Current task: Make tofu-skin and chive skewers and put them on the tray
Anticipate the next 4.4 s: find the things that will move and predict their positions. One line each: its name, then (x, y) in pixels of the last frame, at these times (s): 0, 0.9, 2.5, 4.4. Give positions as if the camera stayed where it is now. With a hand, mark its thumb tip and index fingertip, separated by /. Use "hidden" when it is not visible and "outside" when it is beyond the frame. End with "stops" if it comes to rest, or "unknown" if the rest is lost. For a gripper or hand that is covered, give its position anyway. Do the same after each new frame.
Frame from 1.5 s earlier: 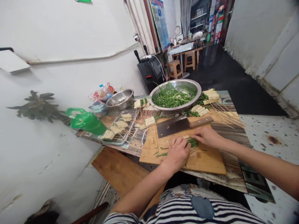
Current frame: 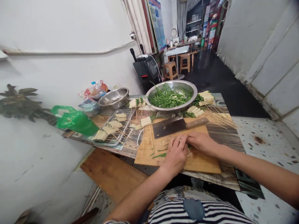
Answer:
right hand: (186, 142)/(186, 144) (189, 146)/(188, 148) (188, 149)/(189, 149) (186, 146)/(187, 149)

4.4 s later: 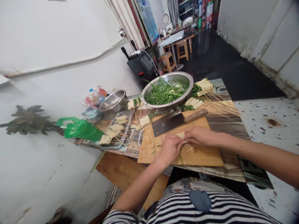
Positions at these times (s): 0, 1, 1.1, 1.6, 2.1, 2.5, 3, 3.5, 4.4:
left hand: (184, 142)/(185, 145) (183, 141)/(183, 142) (183, 141)/(182, 143) (183, 141)/(181, 142) (181, 140)/(180, 140) (181, 139)/(180, 142) (181, 138)/(181, 142) (179, 137)/(182, 140) (181, 136)/(182, 139)
right hand: (185, 141)/(187, 144) (184, 140)/(188, 142) (184, 141)/(185, 141) (183, 139)/(188, 143) (184, 141)/(189, 141) (184, 139)/(189, 140) (183, 138)/(188, 140) (184, 135)/(185, 139) (183, 134)/(185, 136)

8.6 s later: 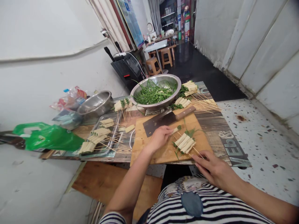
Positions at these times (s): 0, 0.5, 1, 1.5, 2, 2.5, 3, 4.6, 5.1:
skewered tofu-skin and chive rolls: (185, 144) (185, 143) (184, 143) (184, 143) (183, 141) (182, 141) (181, 140) (167, 140) (168, 140)
left hand: (173, 133)/(176, 132) (172, 133)/(176, 133) (172, 133)/(176, 133) (173, 133)/(176, 133) (172, 134)/(176, 133) (173, 133)/(176, 134) (173, 132)/(175, 134) (170, 147)/(173, 137) (167, 152)/(169, 142)
right hand: (199, 163)/(191, 156) (199, 162)/(190, 156) (198, 161)/(190, 156) (198, 161)/(190, 155) (197, 160)/(189, 154) (196, 159)/(187, 153) (195, 157)/(187, 152) (184, 150)/(184, 149) (180, 115)/(171, 111)

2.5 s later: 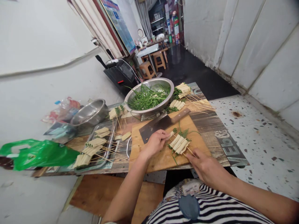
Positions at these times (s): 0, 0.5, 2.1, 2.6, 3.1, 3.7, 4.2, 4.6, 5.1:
cleaver with wooden handle: (163, 124) (163, 124) (163, 124) (164, 122) (179, 116) (177, 131) (176, 130) (175, 123) (174, 116)
skewered tofu-skin and chive rolls: (179, 144) (178, 143) (164, 146) (165, 145) (165, 144) (166, 144) (167, 144) (166, 144) (156, 137)
left hand: (169, 137)/(172, 138) (169, 136)/(171, 138) (167, 153)/(169, 142) (164, 158)/(166, 147) (170, 154)/(168, 144) (171, 154)/(168, 144) (171, 154)/(168, 144) (171, 153)/(168, 143) (151, 143)/(157, 140)
right hand: (194, 162)/(185, 157) (193, 161)/(184, 155) (181, 154)/(181, 153) (175, 118)/(166, 115) (191, 122)/(193, 118) (191, 131)/(193, 131) (187, 128)/(192, 130) unknown

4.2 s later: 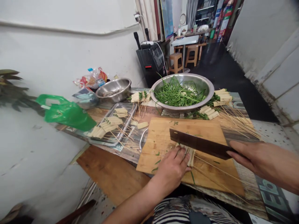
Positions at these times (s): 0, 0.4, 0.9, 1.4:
cleaver with wooden handle: (211, 147) (213, 139) (215, 130) (218, 138)
skewered tofu-skin and chive rolls: (187, 155) (187, 155) (180, 143) (172, 136)
left hand: (191, 170)/(189, 155) (191, 168)/(189, 155) (172, 148)/(179, 147) (171, 147)/(168, 130)

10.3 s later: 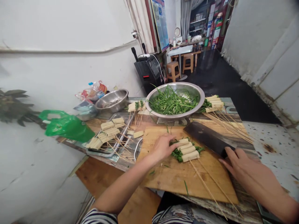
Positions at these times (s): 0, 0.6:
left hand: (178, 146)/(179, 138) (172, 155)/(177, 148)

